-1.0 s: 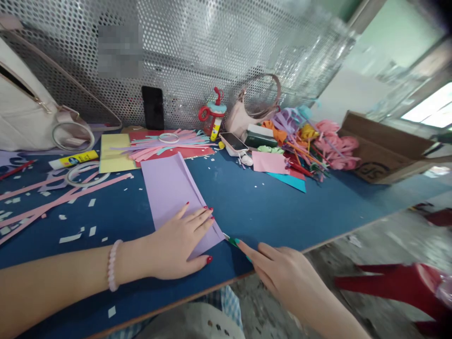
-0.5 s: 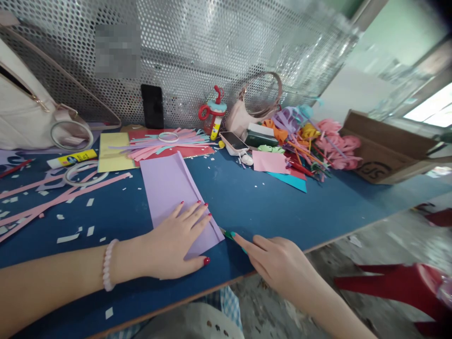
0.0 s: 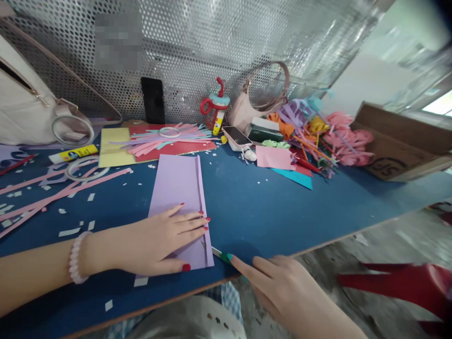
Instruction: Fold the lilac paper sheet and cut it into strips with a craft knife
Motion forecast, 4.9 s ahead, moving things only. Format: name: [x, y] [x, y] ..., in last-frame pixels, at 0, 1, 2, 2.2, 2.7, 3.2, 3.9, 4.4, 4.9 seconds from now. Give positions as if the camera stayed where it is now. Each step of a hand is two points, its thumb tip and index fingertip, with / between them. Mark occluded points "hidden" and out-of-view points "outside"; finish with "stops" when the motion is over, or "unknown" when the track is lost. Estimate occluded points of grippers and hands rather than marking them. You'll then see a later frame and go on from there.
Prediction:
green craft knife: [225, 257] [221, 234] [216, 205] [215, 198] [212, 183] [211, 170] [229, 161] stops
narrow lilac paper strip: hidden hidden hidden hidden hidden hidden [208, 215] [189, 166] [161, 136]
right hand: [254, 272]/[231, 259] [245, 251]/[227, 236] [233, 215]/[221, 206] [230, 207]/[219, 198] [224, 188]/[216, 184] [219, 173]/[212, 169] [210, 185]/[197, 185] [206, 152]/[204, 154] [173, 128]/[173, 122]

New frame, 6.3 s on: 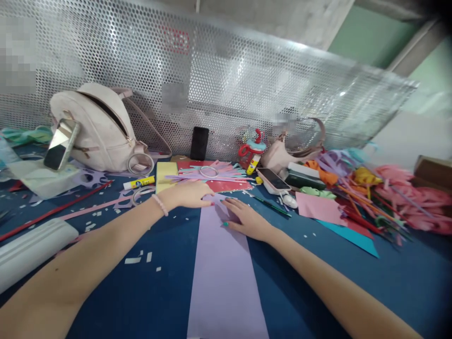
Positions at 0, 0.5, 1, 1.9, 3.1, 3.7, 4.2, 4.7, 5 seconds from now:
lilac paper sheet: [224, 256] [223, 258] [215, 250] [229, 227] [235, 227] [234, 227] [233, 225] [235, 225] [237, 225]
left hand: [212, 203]/[213, 197] [215, 223]/[221, 202] [217, 214]/[227, 198] [196, 259]/[195, 269] [171, 300]/[188, 271] [174, 308]/[185, 295] [177, 308]/[187, 290] [176, 280]/[170, 285] [177, 286]/[165, 292]
right hand: [224, 224]/[220, 203] [239, 218]/[223, 211] [246, 217]/[235, 217] [221, 262]/[220, 263] [205, 254]/[214, 256] [204, 253]/[213, 256] [203, 254]/[214, 255] [189, 265]/[208, 254] [192, 266]/[208, 255]

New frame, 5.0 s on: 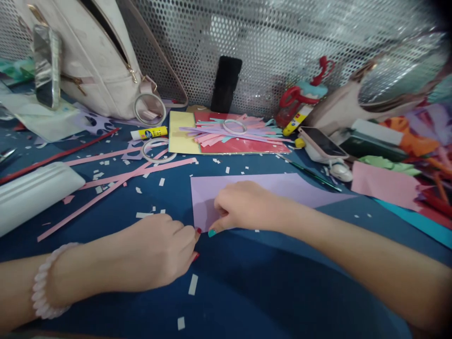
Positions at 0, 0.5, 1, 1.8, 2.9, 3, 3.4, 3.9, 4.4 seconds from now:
lilac paper sheet: [267, 192] [263, 194] [257, 197] [255, 193] [256, 194] stops
left hand: [193, 251]/[180, 253] [194, 226]/[193, 226] [197, 240]/[197, 241] [190, 226]/[187, 233] [189, 242]/[196, 238] [187, 241]/[194, 237] [180, 238]/[195, 236] [178, 233]/[192, 235] [181, 242]/[185, 239]
right hand: [211, 231]/[231, 222] [213, 226]/[210, 233] [220, 235]/[217, 245] [215, 219]/[213, 228] [212, 221]/[213, 228] [209, 226]/[210, 228] [209, 230]/[218, 220] [210, 230]/[228, 224] [208, 229]/[225, 224]

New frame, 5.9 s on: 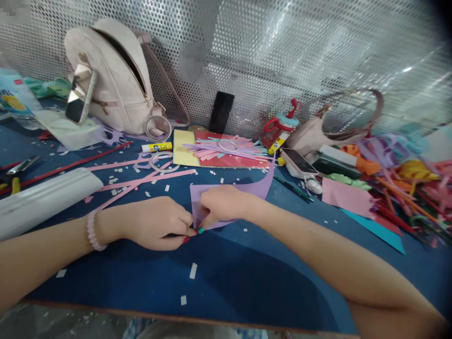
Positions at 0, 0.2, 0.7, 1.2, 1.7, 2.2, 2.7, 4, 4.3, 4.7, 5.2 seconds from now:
lilac paper sheet: [239, 194] [242, 194] [245, 196] [244, 207] [244, 203] [243, 201] [243, 201] [242, 205] stops
left hand: [184, 234]/[194, 240] [186, 235]/[190, 242] [188, 232]/[193, 240] [198, 238]/[199, 243] [200, 225]/[204, 230] [201, 228]/[215, 233] [185, 232]/[215, 236] stops
right hand: [199, 230]/[209, 218] [207, 230]/[219, 217] [223, 225]/[225, 223] [234, 239]/[230, 243] [229, 226]/[227, 228] [229, 224]/[227, 228] [228, 223]/[228, 228] [215, 246]/[202, 240] [213, 254]/[200, 242] [219, 251]/[207, 241] [244, 238]/[229, 237]

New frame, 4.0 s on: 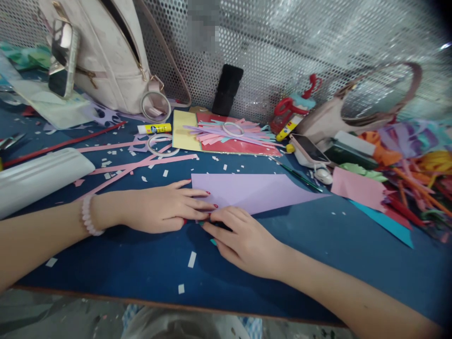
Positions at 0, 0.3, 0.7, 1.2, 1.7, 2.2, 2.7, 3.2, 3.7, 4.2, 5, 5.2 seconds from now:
left hand: [182, 219]/[212, 220] [183, 218]/[213, 221] [182, 218]/[212, 223] [183, 219]/[212, 224] [183, 218]/[211, 223] [184, 218]/[211, 223] [202, 224]/[211, 220] [203, 226]/[212, 229] [200, 216]/[219, 218] [230, 216]/[243, 221] [230, 215]/[238, 221] [230, 216]/[237, 218]
right hand: [216, 236]/[202, 229] [213, 243]/[199, 230] [220, 240]/[207, 230] [248, 229]/[231, 226] [261, 226]/[244, 225] [274, 225]/[256, 224] [260, 219]/[252, 218] [261, 221]/[252, 226] [257, 211]/[254, 217] [257, 212]/[254, 217] [266, 229]/[247, 229] [261, 230]/[240, 226]

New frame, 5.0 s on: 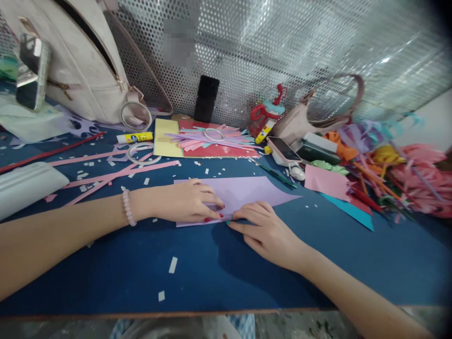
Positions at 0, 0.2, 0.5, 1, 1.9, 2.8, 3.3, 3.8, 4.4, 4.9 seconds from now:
lilac paper sheet: [230, 197] [229, 197] [228, 196] [230, 196] [229, 197] [230, 199] [231, 200] [232, 198] [218, 205] [218, 207]
left hand: [210, 217]/[219, 222] [210, 218]/[218, 220] [210, 217]/[219, 221] [205, 217]/[219, 221] [203, 217]/[220, 221] [202, 216]/[222, 221] [202, 216]/[222, 221] [205, 212]/[226, 213] [210, 235]/[229, 224] [213, 233]/[229, 221]
right hand: [244, 227]/[227, 229] [239, 229]/[220, 227] [245, 226]/[227, 227] [234, 230]/[214, 227] [245, 229]/[226, 225] [277, 223]/[262, 219] [306, 218]/[292, 215] [288, 201]/[278, 200] [233, 164]/[227, 151] [279, 180]/[275, 172]

